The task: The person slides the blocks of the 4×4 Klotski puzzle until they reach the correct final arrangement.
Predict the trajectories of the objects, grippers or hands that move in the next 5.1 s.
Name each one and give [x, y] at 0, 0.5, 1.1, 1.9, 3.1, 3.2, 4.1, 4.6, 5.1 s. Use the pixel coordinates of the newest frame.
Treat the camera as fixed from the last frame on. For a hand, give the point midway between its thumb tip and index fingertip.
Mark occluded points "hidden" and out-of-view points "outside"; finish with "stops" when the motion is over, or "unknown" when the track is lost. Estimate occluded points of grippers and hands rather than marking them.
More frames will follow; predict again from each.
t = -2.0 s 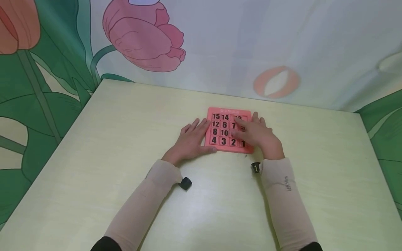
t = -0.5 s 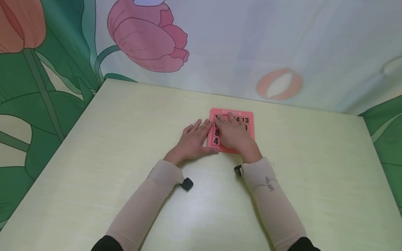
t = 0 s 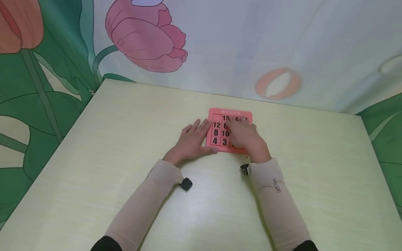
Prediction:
pink number 12 tile: [217, 125] [217, 117] stops
pink number 4 tile: [215, 141] [215, 141] [215, 141] [215, 140] [215, 132] stops
pink number 3 tile: [224, 142] [224, 142] [224, 142] hidden [224, 141] [222, 141] [215, 140] stops
pink number 2 tile: [234, 144] [234, 144] [234, 144] [234, 144] [234, 144] [234, 144] [228, 142] [224, 141] [224, 141]
right hand: [227, 128] [217, 128] [215, 137] [218, 129] [229, 125] [228, 126] [223, 127] [230, 126] [251, 128]

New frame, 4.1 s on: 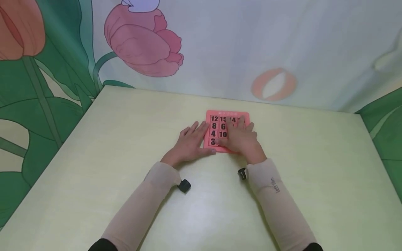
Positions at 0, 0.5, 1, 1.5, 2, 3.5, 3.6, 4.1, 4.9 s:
pink number 1 tile: hidden hidden [242, 145] [232, 144] stops
pink number 5 tile: hidden hidden [242, 136] [242, 136] [242, 136] [243, 143] stops
pink number 9 tile: [242, 128] [242, 128] [242, 128] [242, 128] [242, 128] [242, 128] [242, 128] [242, 129] [243, 137]
right hand: [221, 129] [229, 128] [249, 129] [239, 128] [243, 135] [241, 129] [241, 128] [240, 131] [237, 123]

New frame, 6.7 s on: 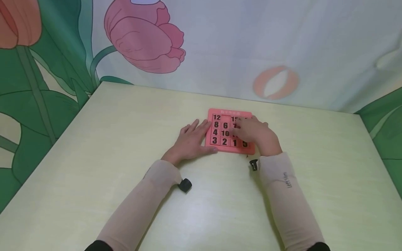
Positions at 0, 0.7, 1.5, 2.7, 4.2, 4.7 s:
pink number 12 tile: [217, 117] [226, 118] stops
pink number 8 tile: [216, 125] [216, 125] [217, 124] [216, 116] stops
right hand: [229, 125] [224, 125] [218, 131] [219, 127] [215, 142] [217, 141]

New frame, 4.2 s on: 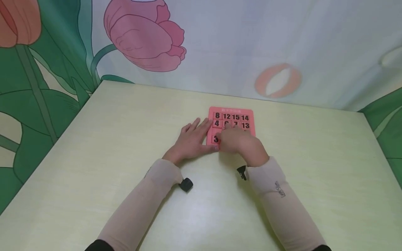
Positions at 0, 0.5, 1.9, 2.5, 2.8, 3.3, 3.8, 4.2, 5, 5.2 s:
pink number 3 tile: [216, 139] [216, 136] [216, 130] stops
pink number 1 tile: hidden hidden hidden [236, 141] [233, 141] [227, 140] stops
pink number 5 tile: hidden hidden hidden hidden hidden hidden [247, 142] [243, 140] [237, 140] [237, 140]
pink number 9 tile: hidden [246, 132] [246, 132] [246, 132] [246, 132] [246, 132] [246, 132] [246, 132] [246, 140] [246, 141]
right hand: [216, 141] [218, 140] [221, 128] [233, 126] [233, 127] [232, 127] [238, 126] [245, 126] stops

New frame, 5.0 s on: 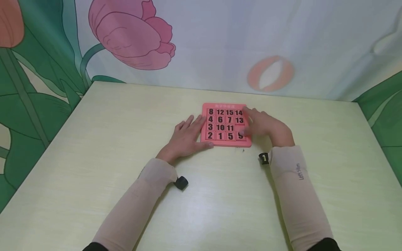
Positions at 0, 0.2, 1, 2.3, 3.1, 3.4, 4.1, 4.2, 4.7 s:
pink number 14 tile: [239, 113] [239, 113] [239, 113] [238, 112] [239, 114] [239, 116] [241, 121] stops
pink number 13 tile: [239, 121] [239, 121] [239, 120] [241, 129] stops
right hand: [239, 119] [238, 122] [239, 130] [236, 124] [236, 125] [236, 127] [236, 128] [236, 128] [237, 123]

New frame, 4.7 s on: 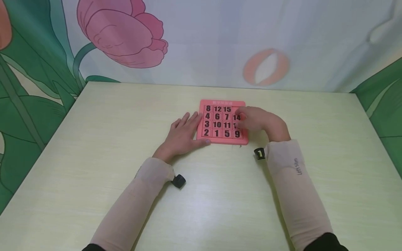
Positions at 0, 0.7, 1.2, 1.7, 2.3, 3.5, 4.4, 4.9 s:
pink number 15 tile: [227, 109] [227, 108] [235, 108] [236, 108] [236, 108] [236, 108] hidden hidden
pink number 12 tile: [218, 109] [218, 109] [218, 109] [218, 108] [220, 109] [222, 108] [226, 108] [227, 108]
right hand: [233, 119] [222, 116] [226, 114] [220, 117] stops

